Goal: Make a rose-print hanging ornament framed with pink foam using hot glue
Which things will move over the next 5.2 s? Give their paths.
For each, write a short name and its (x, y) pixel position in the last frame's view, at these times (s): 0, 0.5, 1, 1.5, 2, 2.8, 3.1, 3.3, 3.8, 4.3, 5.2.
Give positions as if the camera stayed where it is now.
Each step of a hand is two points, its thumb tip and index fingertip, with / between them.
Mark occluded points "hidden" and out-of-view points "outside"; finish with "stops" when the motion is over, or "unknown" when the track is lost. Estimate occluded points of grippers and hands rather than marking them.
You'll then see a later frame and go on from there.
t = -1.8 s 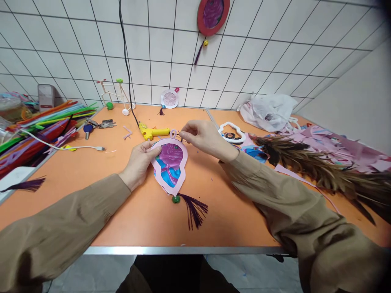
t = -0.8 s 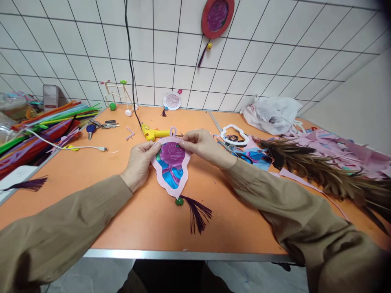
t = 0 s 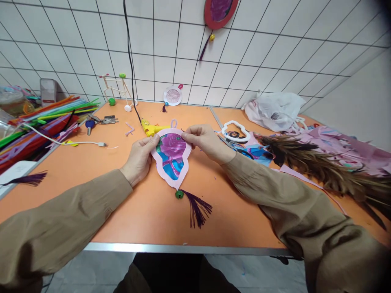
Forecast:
rose-print ornament with tassel: (172, 155) (173, 153) (168, 147) (161, 142) (160, 142) (167, 138) (166, 137) (165, 137) (161, 132) (160, 131) (166, 135)
pink foam frame: (172, 157) (173, 155) (168, 149) (161, 143) (160, 142) (166, 138) (166, 139) (165, 138) (161, 134) (160, 132) (166, 137)
left hand: (162, 134)/(165, 142) (165, 136)/(167, 144) (159, 132)/(161, 139) (150, 127)/(152, 131) (151, 126)/(153, 131) (157, 128)/(163, 131) (166, 140)/(166, 136) (166, 139)/(165, 135) (163, 136)/(161, 132) (161, 135)/(159, 131) (164, 137)/(164, 136)
right hand: (177, 136)/(186, 144) (180, 134)/(187, 141) (178, 132)/(184, 144) (169, 149)/(179, 155) (169, 154)/(174, 159) (170, 154)/(174, 153) (170, 154)/(174, 153) (171, 153)/(173, 152) (169, 157)/(169, 153) (170, 149)/(173, 157) (176, 142)/(180, 151)

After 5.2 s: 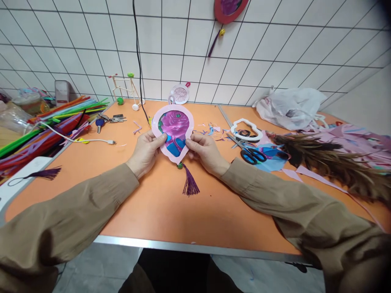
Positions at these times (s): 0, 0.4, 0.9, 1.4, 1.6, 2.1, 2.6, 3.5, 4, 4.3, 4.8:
rose-print ornament with tassel: (174, 133) (176, 135) (180, 144) (180, 147) (180, 148) (179, 149) (171, 144) (170, 144) (171, 143) (173, 148) (169, 140)
pink foam frame: (173, 134) (176, 137) (179, 147) (180, 150) (179, 154) (179, 154) (172, 148) (173, 150) (190, 152) (172, 152) (168, 145)
left hand: (172, 134)/(171, 134) (171, 134)/(172, 136) (171, 131)/(170, 139) (170, 131)/(170, 140) (171, 131)/(168, 142) (171, 131)/(169, 141) (161, 127)/(162, 133) (156, 126)/(160, 128) (160, 125)/(160, 130) (161, 124)/(164, 135) (162, 127)/(162, 131)
right hand: (184, 140)/(187, 149) (194, 125)/(193, 137) (191, 129)/(195, 138) (190, 130)/(193, 140) (190, 132)/(192, 141) (190, 132)/(191, 139) (192, 141)/(182, 137) (190, 138)/(186, 142) (184, 122)/(178, 128) (163, 128)/(150, 130) (185, 136)/(186, 136)

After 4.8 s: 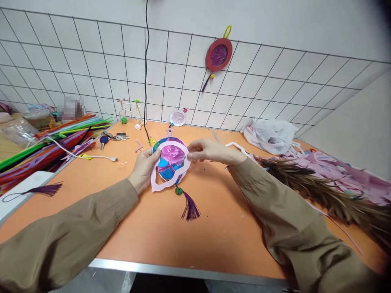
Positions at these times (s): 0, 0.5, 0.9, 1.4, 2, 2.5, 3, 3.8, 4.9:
rose-print ornament with tassel: (171, 160) (172, 159) (172, 158) (175, 157) (173, 158) (174, 158) (174, 158) (171, 153) (169, 151)
pink foam frame: (170, 164) (174, 161) (172, 159) (175, 159) (173, 160) (174, 159) (175, 159) (172, 155) (168, 152)
left hand: (166, 149)/(165, 152) (167, 150)/(166, 154) (166, 149)/(164, 154) (173, 156)/(170, 151) (164, 147)/(165, 150) (164, 146)/(166, 149) (167, 147)/(168, 151) (166, 147)/(166, 153) (172, 153)/(171, 151)
right hand: (185, 157)/(186, 157) (179, 142)/(191, 151) (177, 143)/(188, 151) (180, 140)/(191, 150) (179, 142)/(187, 152) (179, 140)/(188, 152) (179, 139)/(190, 152) (177, 145)/(188, 154) (177, 150)/(184, 156)

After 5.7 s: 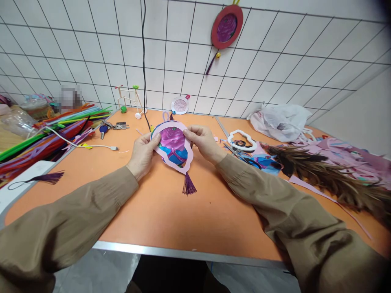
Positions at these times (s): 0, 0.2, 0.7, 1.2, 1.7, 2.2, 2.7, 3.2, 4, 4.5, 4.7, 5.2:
rose-print ornament with tassel: (173, 146) (173, 146) (174, 147) (175, 148) (179, 149) (194, 120) (211, 101) (214, 105) (224, 99) (223, 99) (220, 98) (219, 96)
pink foam frame: (173, 147) (174, 148) (174, 149) (175, 150) (180, 153) (193, 121) (211, 106) (213, 112) (187, 78) (197, 86) (195, 94) (204, 105)
left hand: (165, 133)/(164, 138) (166, 133)/(165, 141) (165, 133)/(165, 142) (166, 134)/(166, 141) (167, 133)/(171, 145) (196, 95)/(192, 113) (222, 84)/(215, 94) (222, 94)/(218, 100) (195, 59)/(192, 71) (206, 63)/(202, 83) (204, 70)/(200, 85) (210, 88)/(213, 90)
right hand: (181, 130)/(185, 140) (181, 130)/(186, 140) (181, 130)/(185, 140) (181, 129)/(185, 139) (181, 127)/(185, 135) (205, 90)/(204, 105) (223, 64)/(222, 75) (224, 72)/(223, 81) (236, 65)/(235, 73) (232, 68)/(232, 76) (231, 67)/(231, 76) (235, 64)/(233, 73)

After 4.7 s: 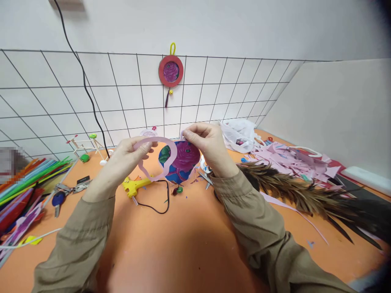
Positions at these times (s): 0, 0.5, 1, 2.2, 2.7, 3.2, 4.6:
rose-print ornament with tassel: (180, 161) (179, 160) (173, 166) (170, 163) (170, 163) (168, 165) (175, 149)
pink foam frame: (155, 159) (166, 172) (174, 169) (170, 166) (170, 164) (168, 166) (175, 151)
left hand: (157, 141)/(160, 144) (167, 158)/(172, 149) (175, 151)/(174, 156) (167, 141)/(167, 153) (167, 141)/(168, 150) (167, 141)/(164, 149) (178, 154)/(177, 154)
right hand: (182, 132)/(184, 138) (184, 131)/(185, 136) (178, 132)/(180, 138) (171, 142)/(178, 147) (172, 141)/(178, 146) (170, 143)/(175, 147) (184, 130)/(186, 135)

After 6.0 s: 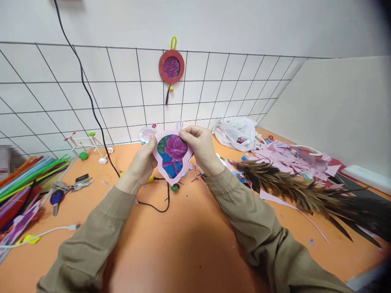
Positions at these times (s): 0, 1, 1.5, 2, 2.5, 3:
rose-print ornament with tassel: (173, 155) (175, 151) (175, 156) (170, 161) (165, 159) (166, 160)
pink foam frame: (173, 156) (176, 153) (176, 158) (170, 163) (165, 160) (166, 161)
left hand: (157, 132)/(170, 137) (152, 130)/(160, 141) (160, 142)/(157, 137) (170, 138)/(168, 152) (163, 135)/(163, 147) (165, 136)/(164, 148)
right hand: (178, 133)/(180, 138) (182, 130)/(185, 136) (182, 131)/(186, 135) (172, 137)/(177, 145) stops

